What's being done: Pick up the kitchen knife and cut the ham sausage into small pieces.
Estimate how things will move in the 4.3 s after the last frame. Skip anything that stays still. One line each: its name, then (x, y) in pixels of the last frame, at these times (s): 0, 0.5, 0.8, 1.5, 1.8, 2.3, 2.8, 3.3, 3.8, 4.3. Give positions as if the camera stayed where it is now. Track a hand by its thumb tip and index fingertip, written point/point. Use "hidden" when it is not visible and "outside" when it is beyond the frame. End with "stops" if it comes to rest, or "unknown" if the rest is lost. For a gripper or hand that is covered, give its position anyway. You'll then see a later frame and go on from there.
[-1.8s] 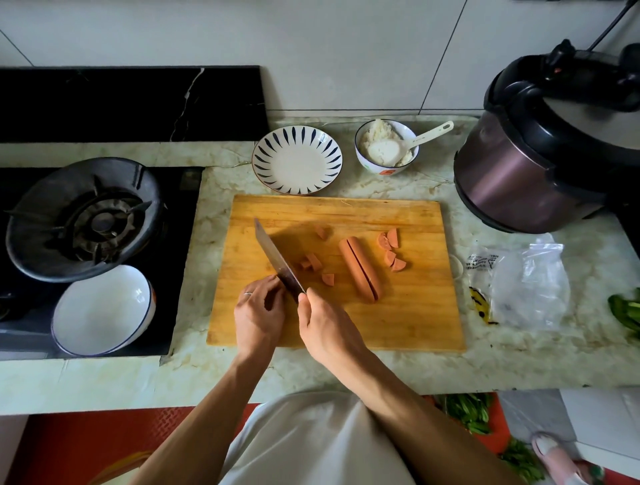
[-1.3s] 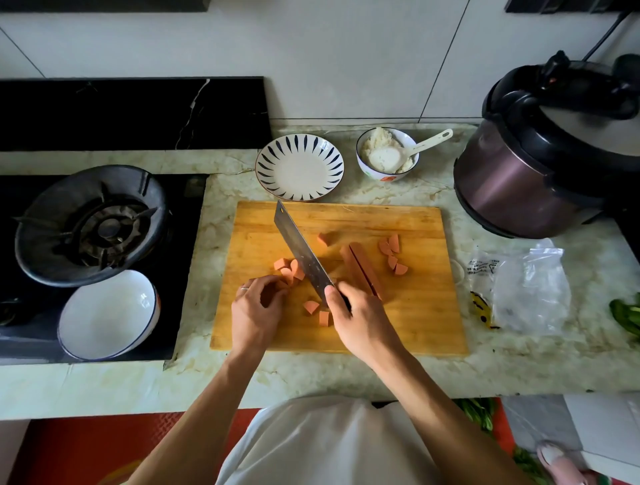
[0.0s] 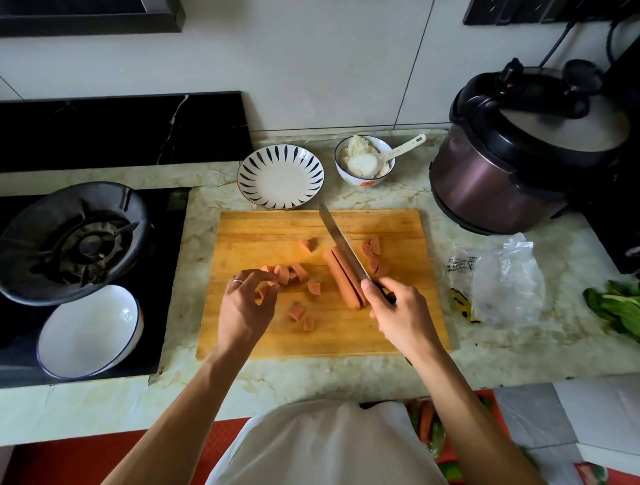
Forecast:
kitchen knife with black handle: (350, 256) (377, 273) (373, 272) (369, 270) (368, 268) (362, 265) (362, 268) (363, 267) (360, 265) (368, 258)
left hand: (276, 288)/(277, 281) (354, 295)/(355, 273) (357, 295)/(354, 274) (357, 299)/(354, 271) (355, 298)/(354, 271) (354, 297)/(358, 274) (356, 300)/(363, 277) (353, 299)/(360, 271) (354, 297)/(362, 271) (342, 296)/(355, 274)
right hand: (365, 280)/(362, 287) (395, 284)/(389, 305) (393, 287)/(392, 311) (391, 289)/(385, 307) (389, 288)/(381, 305) (379, 288)/(377, 307) (380, 294)/(373, 301) (379, 290)/(375, 303) (378, 290)/(371, 300) (384, 278)/(378, 300)

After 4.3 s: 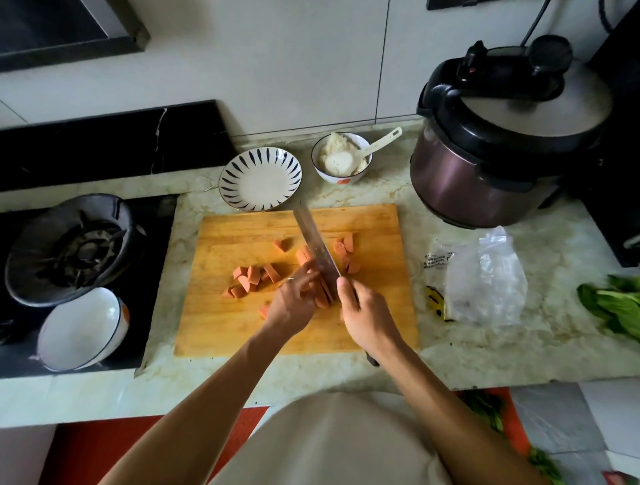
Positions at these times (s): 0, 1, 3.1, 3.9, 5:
kitchen knife with black handle: (324, 258) (343, 265) (402, 254) (392, 250) (389, 253)
thin ham sausage strip: hidden (343, 248) (336, 277) stops
left hand: (308, 296)/(323, 273) (297, 223)/(300, 218) (332, 278)/(338, 273) (334, 274)/(340, 268) (316, 297)/(344, 272)
right hand: (340, 277)/(334, 299) (358, 288)/(365, 276) (403, 279)/(412, 284) (392, 277)/(402, 281) (392, 282)/(397, 283)

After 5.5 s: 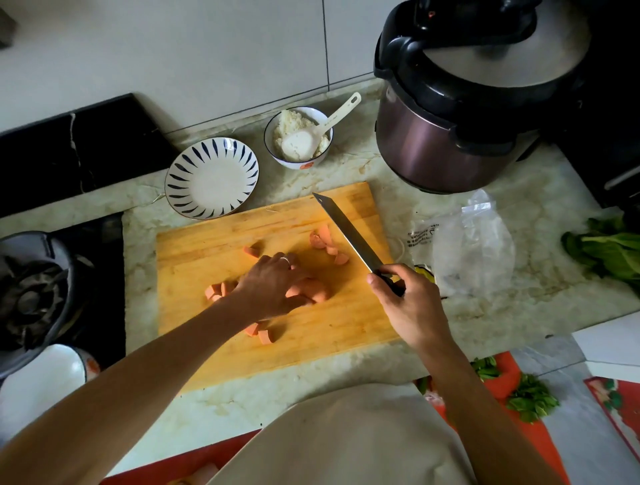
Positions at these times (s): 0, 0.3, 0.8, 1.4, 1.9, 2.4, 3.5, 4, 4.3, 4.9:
kitchen knife with black handle: (358, 243) (346, 241) (320, 263) (320, 263) (311, 263) (307, 264) (304, 263) (296, 265) (293, 266) (291, 261)
long split ham sausage: (303, 287) (295, 274) (292, 291) (292, 283) (289, 277) (289, 273) (287, 272) (284, 282) stops
left hand: (309, 301)/(311, 272) (312, 278)/(292, 264) (289, 266)/(268, 272) (296, 281)/(262, 257) (314, 303)/(290, 269) (311, 300)/(298, 268) (306, 300)/(302, 270) (300, 302)/(297, 270) (297, 302)/(299, 271) (301, 300)/(304, 276)
right hand: (370, 274)/(375, 272) (368, 271)/(364, 274) (341, 284)/(338, 294) (339, 282)/(336, 289) (332, 281)/(329, 286) (328, 281)/(324, 291) (327, 281)/(326, 285) (317, 281)/(320, 292) (315, 287)/(320, 301) (312, 279)/(312, 288)

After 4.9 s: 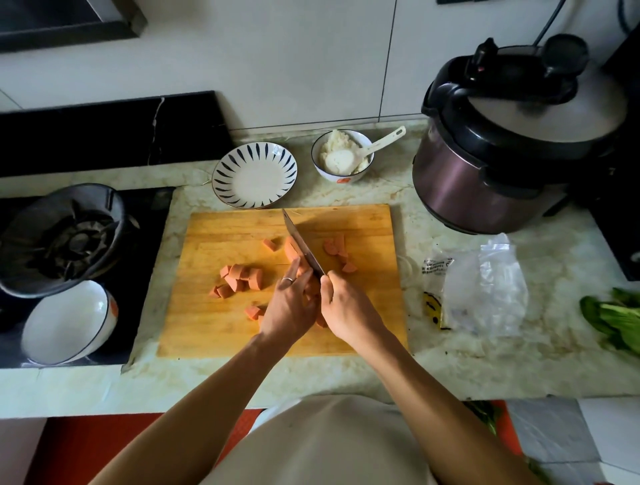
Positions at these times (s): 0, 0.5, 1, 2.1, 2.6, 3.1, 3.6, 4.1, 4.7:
kitchen knife with black handle: (310, 255) (313, 258) (312, 256) (323, 268) (322, 273) (319, 271) (367, 243) (380, 232) (369, 228)
long split ham sausage: (302, 265) (304, 268) (303, 265) (306, 278) stops
thin ham sausage strip: hidden hidden hidden (322, 245) (326, 247) (324, 245) (294, 222) (318, 263) (316, 261)
left hand: (310, 296)/(318, 274) (311, 300)/(317, 273) (311, 300)/(317, 276) (302, 250)/(313, 226) (319, 247)/(323, 244) (318, 242)/(314, 235) (295, 221)/(293, 222) (323, 251)/(323, 250) (315, 242)/(319, 227)
right hand: (325, 275)/(322, 286) (332, 276)/(328, 291) (331, 276)/(326, 285) (329, 301)/(338, 276) (337, 299)/(340, 268) (334, 295)/(336, 264) (375, 275)/(386, 263) (384, 261)/(390, 258) (376, 258)/(376, 259)

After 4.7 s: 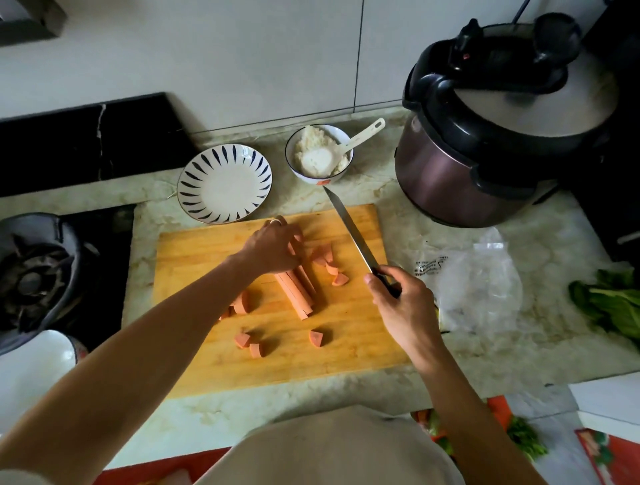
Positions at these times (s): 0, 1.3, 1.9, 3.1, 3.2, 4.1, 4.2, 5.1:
kitchen knife with black handle: (359, 240) (363, 244) (352, 246) (338, 259) (328, 260) (306, 269) (303, 276) (313, 274)
long split ham sausage: (295, 288) (295, 288) (296, 292) (291, 290) (288, 291) (280, 296) (281, 295) (283, 289)
left hand: (301, 255)/(303, 237) (284, 250)/(302, 246) (300, 251)/(296, 243) (296, 301)/(290, 268) (294, 310)/(275, 277) (271, 320)/(257, 298) (272, 319)/(260, 297) (291, 292)/(279, 274)
right hand: (369, 273)/(369, 272) (372, 278)/(372, 276) (364, 282)/(362, 277) (355, 290)/(352, 289) (347, 286)/(343, 285) (323, 291)/(323, 297) (320, 296)/(322, 302) (334, 296)/(334, 303)

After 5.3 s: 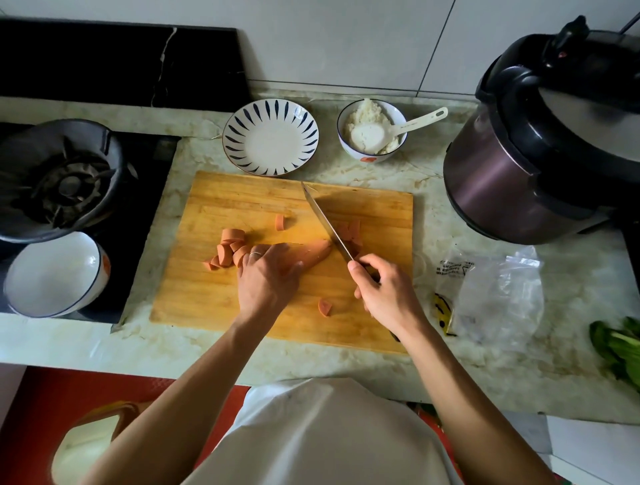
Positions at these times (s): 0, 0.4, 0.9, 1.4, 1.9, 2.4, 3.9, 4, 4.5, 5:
kitchen knife with black handle: (335, 236) (331, 242) (336, 237) (331, 239) (334, 241) (341, 237) (334, 248) (331, 247) (329, 252) (322, 256)
left hand: (299, 263)/(282, 249) (269, 271)/(266, 263) (267, 272)/(256, 262) (277, 280)/(270, 267) (285, 279)/(284, 257) (323, 259)/(317, 239) (301, 264)/(314, 242) (300, 264)/(314, 244) (302, 268)/(313, 245) (303, 264)/(314, 249)
right hand: (352, 261)/(351, 269) (348, 269)/(349, 275) (349, 261)/(348, 266) (348, 266)/(347, 272) (351, 265)/(349, 272) (359, 262)/(358, 268) (349, 273)/(349, 290) (348, 276)/(349, 295) (347, 278)/(353, 301) (339, 280)/(345, 301)

